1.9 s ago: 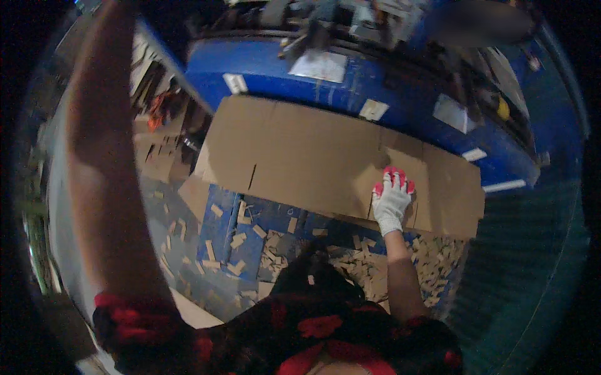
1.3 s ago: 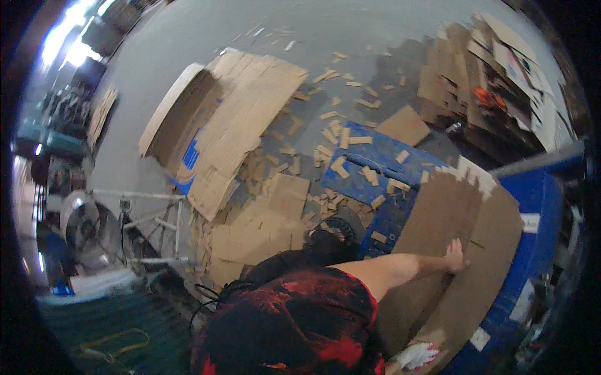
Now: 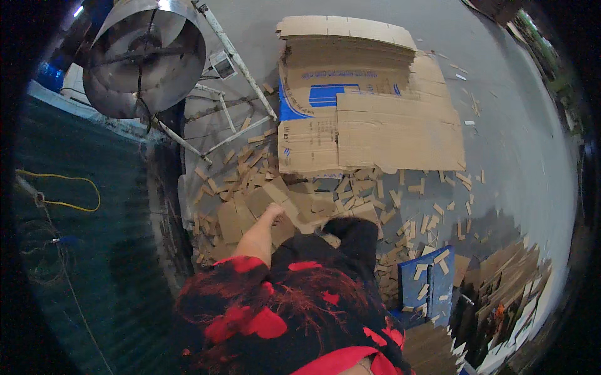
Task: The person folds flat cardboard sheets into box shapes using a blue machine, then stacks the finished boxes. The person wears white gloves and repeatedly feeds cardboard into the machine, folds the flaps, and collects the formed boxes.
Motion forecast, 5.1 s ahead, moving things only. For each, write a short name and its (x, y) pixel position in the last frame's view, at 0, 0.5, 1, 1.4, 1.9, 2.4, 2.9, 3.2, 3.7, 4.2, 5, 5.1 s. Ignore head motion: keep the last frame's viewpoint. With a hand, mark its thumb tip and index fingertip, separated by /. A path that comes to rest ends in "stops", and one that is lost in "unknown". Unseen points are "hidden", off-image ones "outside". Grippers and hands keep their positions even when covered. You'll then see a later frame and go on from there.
flattened cardboard box with blue print: (329, 98) (329, 98) (329, 98) (329, 98) (329, 98) (318, 105) (317, 105) (318, 104) (332, 96) (357, 88) stops
left hand: (283, 210)/(280, 212) (295, 123)/(293, 125) (300, 112)/(299, 115) (306, 106)/(304, 107) (276, 123)/(272, 127) (275, 131)/(273, 137) (275, 134)/(276, 140) (276, 136)/(276, 141) (306, 134)/(306, 136) (324, 137)/(319, 144) (272, 41)/(267, 53) (275, 41)/(271, 53)
right hand: (393, 307)/(390, 309) (439, 192)/(436, 192) (410, 180)/(408, 179) (362, 183)/(366, 186) (319, 182)/(319, 199) (318, 183)/(315, 183) (323, 179)/(320, 177) (322, 179)/(320, 177) (356, 172)/(351, 173) (405, 168)/(413, 179) (356, 126)/(357, 131) (350, 118)/(350, 124)

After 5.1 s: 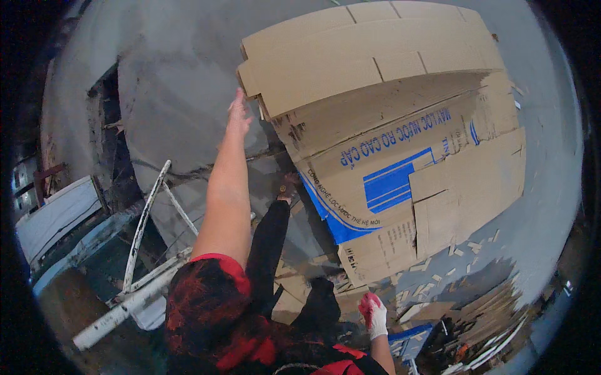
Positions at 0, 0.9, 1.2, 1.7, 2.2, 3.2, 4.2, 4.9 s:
bundle of slotted cardboard sheets: (371, 49) (366, 69) (378, 85) (422, 115) (445, 201) outside outside outside
left hand: (241, 88)/(239, 99) (277, 109)/(288, 116) (310, 147)/(321, 151) (289, 191)/(289, 197) (404, 108)/(406, 117) (422, 365)/(412, 357) outside outside
right hand: (370, 299)/(369, 295) (370, 114)/(359, 119) (400, 133)/(379, 122) (441, 193)/(441, 177) (470, 296)/(482, 270) outside outside outside

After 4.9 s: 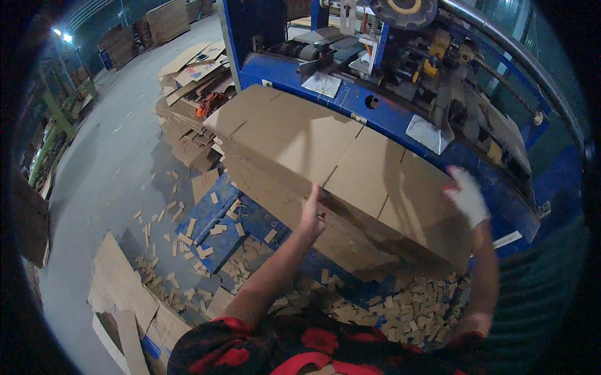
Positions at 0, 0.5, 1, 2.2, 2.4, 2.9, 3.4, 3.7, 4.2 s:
bundle of slotted cardboard sheets: (343, 164) (338, 154) (279, 148) hidden hidden hidden hidden hidden hidden
single slotted cardboard sheet: (131, 342) (131, 342) (131, 342) (131, 342) (131, 342) (131, 342) (156, 354) (160, 354) (162, 360)
left hand: (309, 183)/(312, 193) (311, 171)/(311, 189) (258, 251)/(264, 253) outside outside outside outside outside outside
right hand: (447, 193)/(452, 169) (393, 241)/(403, 211) (355, 224)/(372, 193) (157, 310)/(162, 309) (150, 315)/(152, 315) (142, 333)/(143, 333) (137, 360)/(140, 358) (145, 354)/(151, 353) (141, 344)/(144, 346)

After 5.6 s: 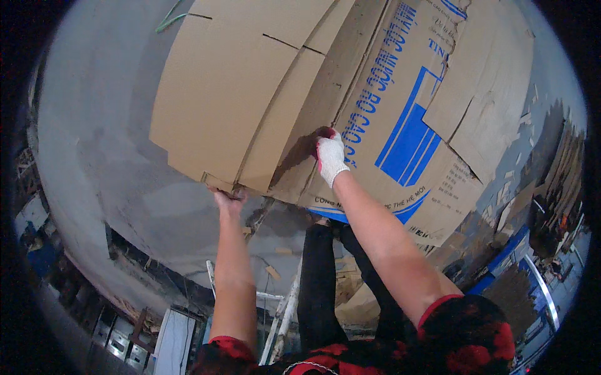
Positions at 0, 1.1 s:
single slotted cardboard sheet: (239, 70) (257, 82)
left hand: (205, 185)/(222, 179) (252, 199)/(267, 191)
right hand: (318, 138)/(321, 128) (346, 130)/(336, 134)

